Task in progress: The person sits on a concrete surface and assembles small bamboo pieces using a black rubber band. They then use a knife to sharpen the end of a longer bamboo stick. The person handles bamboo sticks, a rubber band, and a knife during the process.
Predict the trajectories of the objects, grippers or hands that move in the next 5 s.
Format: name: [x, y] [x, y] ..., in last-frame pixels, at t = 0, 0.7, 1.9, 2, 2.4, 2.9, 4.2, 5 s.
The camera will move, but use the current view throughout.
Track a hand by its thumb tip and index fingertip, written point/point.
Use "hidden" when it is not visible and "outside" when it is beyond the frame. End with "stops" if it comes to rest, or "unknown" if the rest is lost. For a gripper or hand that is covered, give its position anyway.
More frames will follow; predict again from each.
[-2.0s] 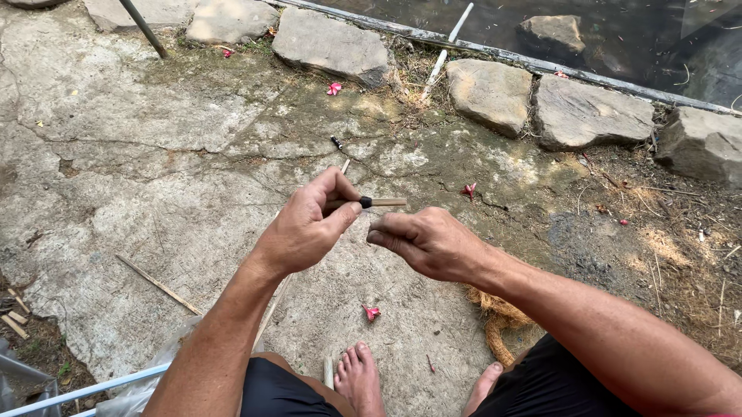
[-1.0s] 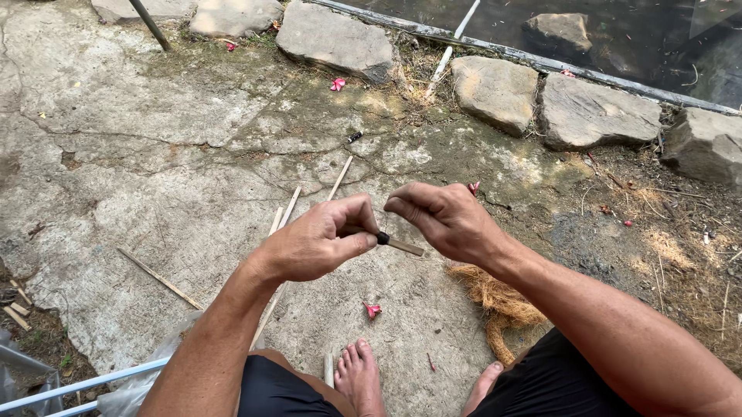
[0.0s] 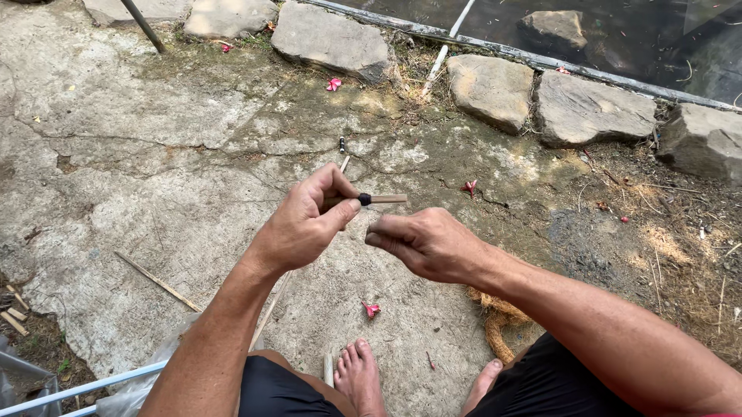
short bamboo piece with black band: [365, 199] [375, 215] [377, 231] [376, 234] [365, 211] [375, 233] [378, 242] [301, 169]
left hand: [360, 212]/[355, 211] [364, 224]/[361, 222] [367, 236]/[364, 233] [367, 235]/[364, 231] [359, 220]/[356, 218] [363, 231]/[360, 227] [366, 237]/[371, 226] [300, 188]/[304, 171]
right hand: [378, 235]/[375, 231] [379, 231]/[376, 229] [384, 220]/[380, 220] [382, 222]/[382, 223] [382, 227]/[378, 227] [382, 218]/[378, 219] [390, 208]/[387, 205] [613, 176]/[601, 153]

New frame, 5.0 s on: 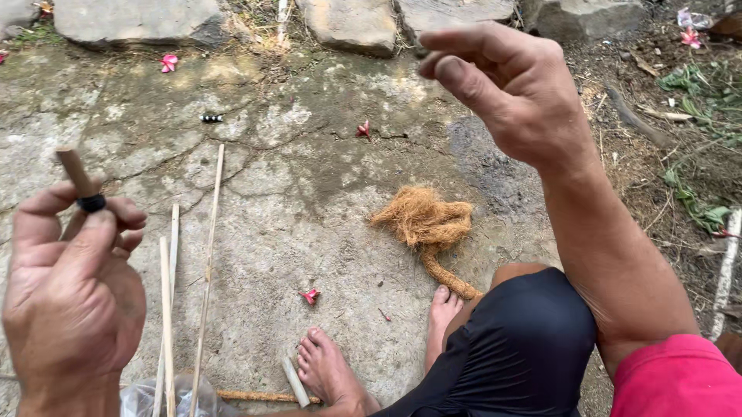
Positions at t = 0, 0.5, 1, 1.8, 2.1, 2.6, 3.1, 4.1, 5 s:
short bamboo piece with black band: [90, 202] hidden hidden [158, 178] [172, 181] [136, 186] [166, 168] [121, 193] [212, 134]
small black thread spool: [211, 118] [211, 118] [211, 118] [211, 118] [211, 118] [211, 118] [211, 118] [211, 118] [222, 136]
knife with dark handle: hidden [575, 278] [577, 291] [481, 198] [276, 217] [111, 172] [72, 173] [499, 158] [564, 250]
left hand: [104, 225]/[96, 202] [286, 315]/[285, 310] [307, 324]/[296, 330] [164, 208]/[194, 208] [176, 203]/[205, 202] [143, 207]/[181, 203] [165, 181]/[195, 200] [128, 194]/[151, 217] [230, 138]/[215, 141]
right hand: [451, 79]/[434, 55] [565, 290]/[563, 286] [568, 303]/[581, 290] [492, 216]/[488, 201] [312, 217]/[275, 167] [235, 171]/[193, 141] [232, 166]/[188, 114] [507, 170]/[509, 161] [562, 247]/[569, 244]

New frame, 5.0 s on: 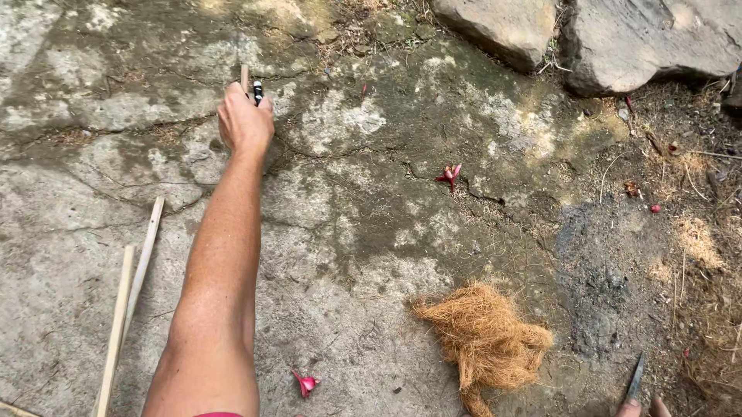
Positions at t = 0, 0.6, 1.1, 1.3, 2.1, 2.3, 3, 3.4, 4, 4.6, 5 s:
short bamboo piece with black band: [245, 83] [288, 105] outside hidden hidden outside outside outside outside outside outside
small black thread spool: [257, 93] [347, 100] [179, 213] hidden hidden outside outside outside outside outside outside
knife with dark handle: [633, 388] [645, 398] hidden hidden hidden hidden hidden hidden hidden hidden hidden
left hand: [268, 97]/[247, 94] [337, 122]/[311, 116] [186, 282]/[80, 298] unknown
right hand: [631, 382]/[640, 380] [540, 305]/[540, 284] [288, 287]/[266, 243] [225, 367]/[200, 329] outside outside outside outside outside outside outside

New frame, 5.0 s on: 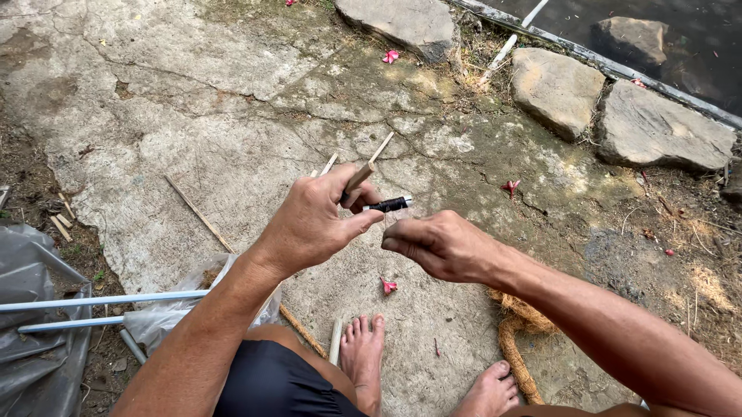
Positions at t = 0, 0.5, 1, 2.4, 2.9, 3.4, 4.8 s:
short bamboo piece with black band: [348, 191] [349, 192] [357, 202] [301, 137] outside outside outside
small black thread spool: [390, 205] [387, 210] [402, 226] [353, 152] outside outside outside
left hand: [381, 222]/[370, 204] [382, 225]/[367, 207] [390, 233]/[380, 215] [349, 165]/[326, 160] outside outside outside
right hand: [398, 235]/[394, 232] [408, 220]/[403, 220] [408, 206]/[404, 206] [402, 223]/[395, 216] [414, 192]/[411, 189] [411, 199]/[413, 199] [428, 190]/[431, 190]

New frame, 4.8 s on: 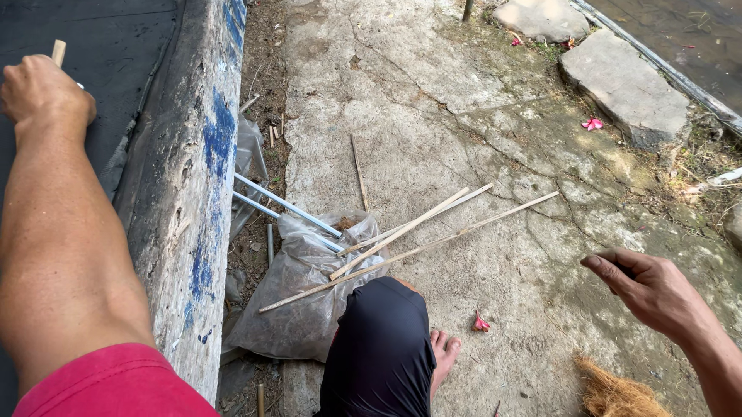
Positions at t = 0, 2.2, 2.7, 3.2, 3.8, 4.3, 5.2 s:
short bamboo piece with black band: [58, 56] hidden [508, 184] [631, 269] [697, 266] [721, 265] outside
right hand: [594, 267]/[592, 269] [577, 259]/[574, 259] [585, 269]/[576, 262] [653, 262]/[628, 268] [731, 267]/[705, 261] outside/[735, 259] outside

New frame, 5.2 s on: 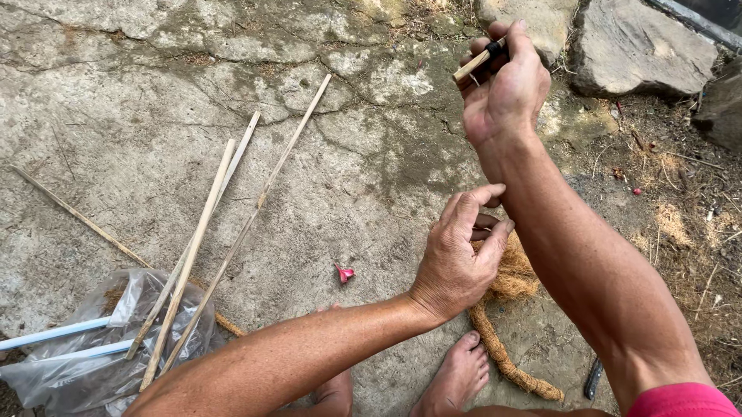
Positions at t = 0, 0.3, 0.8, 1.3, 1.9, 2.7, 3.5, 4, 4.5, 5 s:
short bamboo piece with black band: [494, 50] [447, 119] [392, 259] [398, 262] [402, 261] [402, 267] [405, 287] stops
long thin bamboo stick: [250, 220] [250, 220] [250, 214] [181, 193] [152, 215] stops
wide flat bamboo strip: [189, 261] [189, 261] [189, 261] [189, 261] [165, 241] [190, 221] [185, 220] [333, 139] [385, 113] [406, 116]
left hand: [508, 228]/[503, 191] [418, 204]/[421, 200] [263, 219]/[259, 210] [208, 182]/[213, 181] [204, 226]/[182, 220] [209, 227]/[214, 230] [202, 224]/[206, 219] [312, 174]/[315, 165] [300, 114]/[296, 102] [304, 114]/[305, 99]
right hand: [525, 29]/[497, 32] [461, 88]/[442, 102] [392, 267]/[398, 266] [399, 270]/[401, 266] [402, 269]/[404, 266] [402, 275]/[404, 269] [400, 269]/[398, 258] [419, 210]/[414, 203] [432, 213]/[427, 207] [432, 222]/[427, 218]

